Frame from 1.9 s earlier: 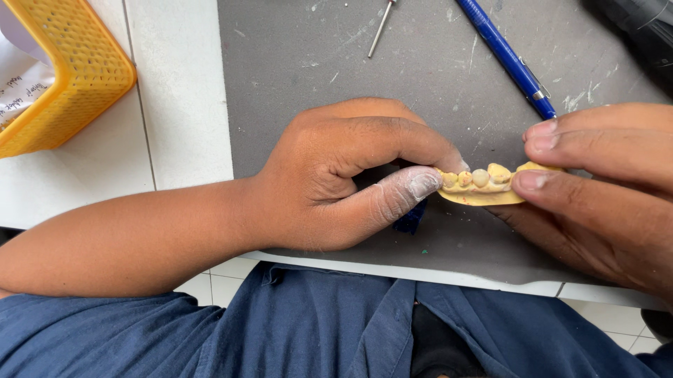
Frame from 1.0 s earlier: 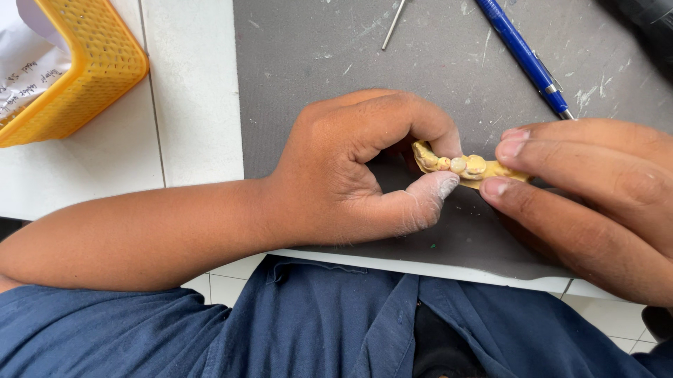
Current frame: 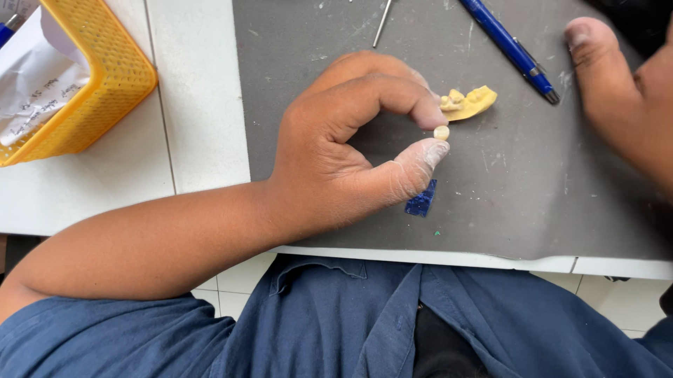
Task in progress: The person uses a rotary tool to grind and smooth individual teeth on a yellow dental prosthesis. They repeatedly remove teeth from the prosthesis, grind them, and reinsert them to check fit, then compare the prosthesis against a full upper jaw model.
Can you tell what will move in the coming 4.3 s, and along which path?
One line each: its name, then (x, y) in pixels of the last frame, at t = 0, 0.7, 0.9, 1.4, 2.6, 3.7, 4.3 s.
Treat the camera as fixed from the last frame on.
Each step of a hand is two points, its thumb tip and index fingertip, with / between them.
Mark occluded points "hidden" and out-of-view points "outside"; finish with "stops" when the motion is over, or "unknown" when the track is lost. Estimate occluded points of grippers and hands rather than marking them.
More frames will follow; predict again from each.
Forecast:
small ivory tooth crown: (442, 132) (448, 158) (450, 160) (451, 166) stops
black rotary grinding tool: (636, 19) (534, 132) (520, 136) (510, 143) (506, 150) stops
left hand: (439, 151)/(421, 137) (441, 174)/(431, 149) (441, 181)/(430, 155) (442, 184)/(434, 160) stops
right hand: (559, 56)/(599, 15) (467, 192)/(534, 123) (460, 193)/(527, 129) (456, 203)/(526, 134) (458, 210)/(526, 140) (454, 205)/(524, 140) (459, 202)/(527, 140)

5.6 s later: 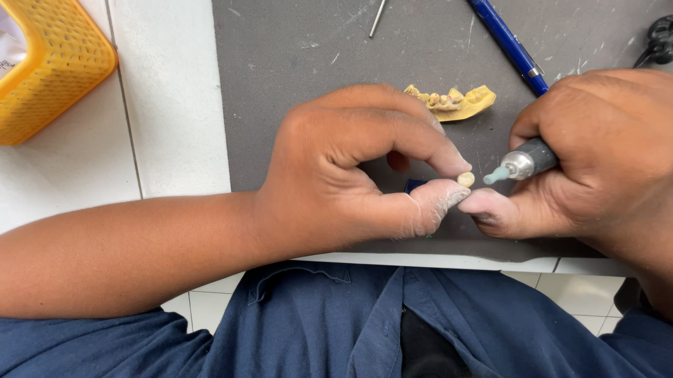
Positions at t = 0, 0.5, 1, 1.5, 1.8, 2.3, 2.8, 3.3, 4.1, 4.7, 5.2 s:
small ivory tooth crown: (466, 180) (468, 183) (466, 185) (464, 184) (464, 183) (463, 183) (468, 180) (451, 152) (464, 181) stops
black rotary grinding tool: (533, 158) (534, 161) (521, 162) (520, 161) (519, 160) (519, 164) (527, 161) (612, 4) (659, 26) stops
left hand: (451, 201)/(447, 176) (449, 206)/(452, 182) (453, 198)/(448, 181) (452, 200)/(446, 178) (451, 199)/(449, 179) (455, 199)/(448, 177) (453, 198)/(446, 180) (435, 174)/(428, 166) (449, 202)/(441, 180) (451, 197)/(447, 177) (454, 196)/(442, 177)
right hand: (462, 215)/(530, 146) (449, 213)/(533, 149) (440, 215)/(524, 149) (442, 211)/(527, 151) (440, 212)/(525, 149) (440, 213)/(529, 153) (453, 203)/(537, 147) (577, 20)/(574, 33) (501, 168)/(483, 151) (484, 179)/(464, 177) (483, 182)/(469, 176)

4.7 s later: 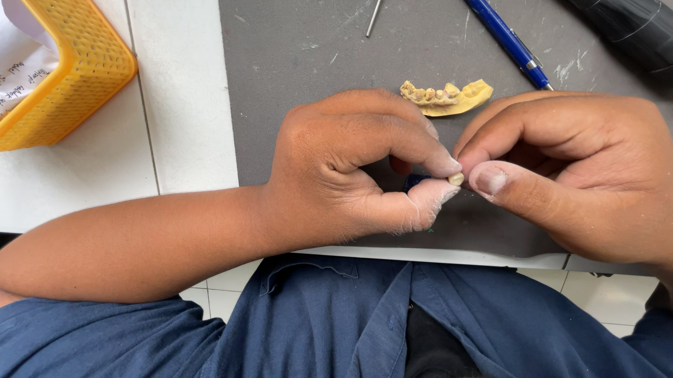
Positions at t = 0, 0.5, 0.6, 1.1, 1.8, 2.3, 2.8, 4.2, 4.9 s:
yellow dental arch model: (446, 100) (446, 100) (446, 100) (446, 100) (491, 114) (481, 134) (479, 137) (474, 122) (507, 137)
small ivory tooth crown: (455, 178) (457, 175) (456, 175) (472, 163) (568, 71) (541, 101) hidden (490, 118) (496, 125)
left hand: (447, 190)/(441, 171) (450, 190)/(437, 171) (448, 187)/(434, 171) (456, 186)/(458, 153) (443, 135)/(475, 86) (451, 133)/(487, 68) (448, 134)/(477, 85) (459, 124)/(490, 75) (451, 148)/(464, 112)
right hand: (484, 176)/(465, 174) (483, 179)/(468, 173) (477, 183)/(467, 173) (485, 167)/(484, 161) (592, 69)/(571, 55) (553, 101)/(564, 85) (523, 116)/(522, 96) (499, 137)/(508, 100) (514, 156)/(582, 72)

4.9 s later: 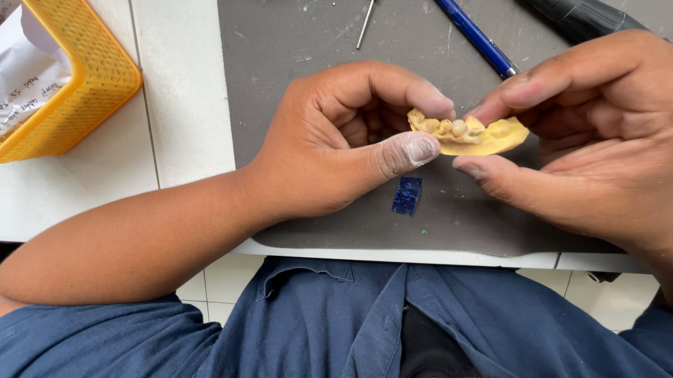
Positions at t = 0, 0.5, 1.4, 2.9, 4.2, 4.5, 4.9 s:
yellow dental arch model: (468, 138) (471, 153) (469, 167) (453, 179) (437, 169) (428, 171) (418, 171)
small ivory tooth crown: (459, 128) (461, 146) (459, 157) (450, 180) (444, 172) (436, 175) (427, 172)
left hand: (418, 148)/(430, 118) (423, 169)/(429, 138) (422, 181)/(428, 151) (428, 187)/(450, 132) (414, 209)/(463, 137) (393, 198)/(461, 145) (387, 192)/(463, 147)
right hand: (481, 156)/(527, 79) (480, 174)/(516, 107) (484, 188)/(505, 116) (459, 224)/(455, 215) (467, 211)/(448, 194) (452, 194)/(483, 159) (449, 190)/(462, 149)

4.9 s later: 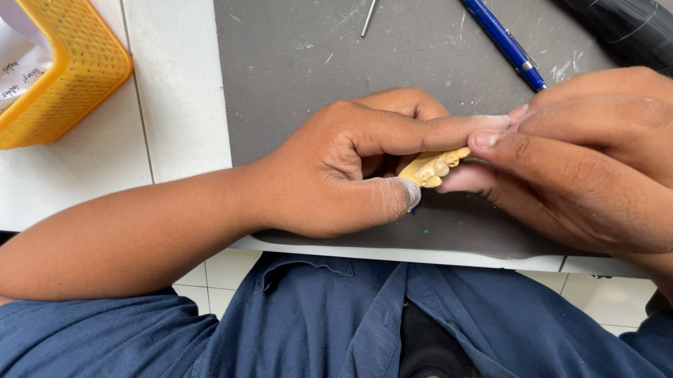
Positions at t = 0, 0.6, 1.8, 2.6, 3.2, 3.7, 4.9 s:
yellow dental arch model: (431, 167) (452, 162) (441, 168) (452, 163) (444, 88) stops
small ivory tooth crown: (441, 168) (457, 169) (455, 174) (454, 165) (453, 156) (458, 161) (434, 151)
black rotary grinding tool: (629, 26) (629, 26) (629, 26) (629, 26) (629, 26) (629, 26) (606, 2)
left hand: (397, 190)/(484, 142) (418, 155)/(447, 129) (417, 208)/(423, 154) (427, 167)/(428, 156) (441, 166)/(445, 147) (451, 175)/(452, 157) (434, 165)/(418, 148)
right hand: (463, 187)/(482, 144) (468, 202)/(491, 168) (477, 196)/(491, 175) (452, 184)/(473, 170) (478, 134)/(489, 94) (479, 155)/(465, 162) (571, 22)/(592, 16)

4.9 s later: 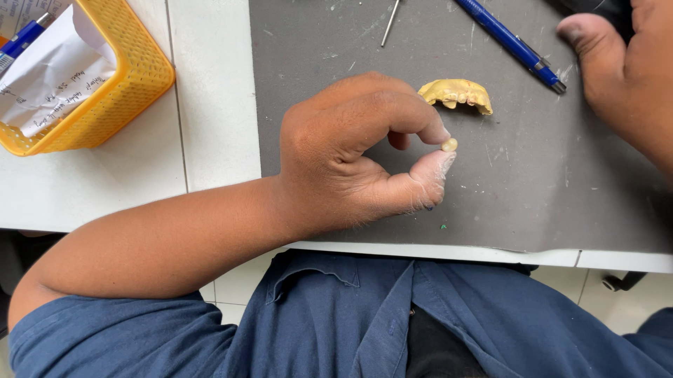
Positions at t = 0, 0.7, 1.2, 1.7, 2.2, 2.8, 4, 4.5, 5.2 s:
small ivory tooth crown: (449, 145) (459, 152) (462, 163) (460, 164) (460, 160) (467, 170) stops
black rotary grinding tool: (605, 11) (522, 146) (522, 154) (527, 142) (525, 146) (529, 150) (520, 149) stops
left hand: (449, 159)/(435, 141) (451, 166)/(443, 153) (458, 171)/(456, 152) (457, 176)/(442, 156) (453, 188)/(438, 165) (452, 183)/(452, 138) (451, 181)/(437, 148) stops
right hand: (572, 29)/(591, 23) (474, 167)/(473, 136) (479, 175)/(482, 148) (466, 198)/(536, 133) (463, 192)/(533, 136) (460, 205)/(529, 136) (450, 207)/(525, 133) stops

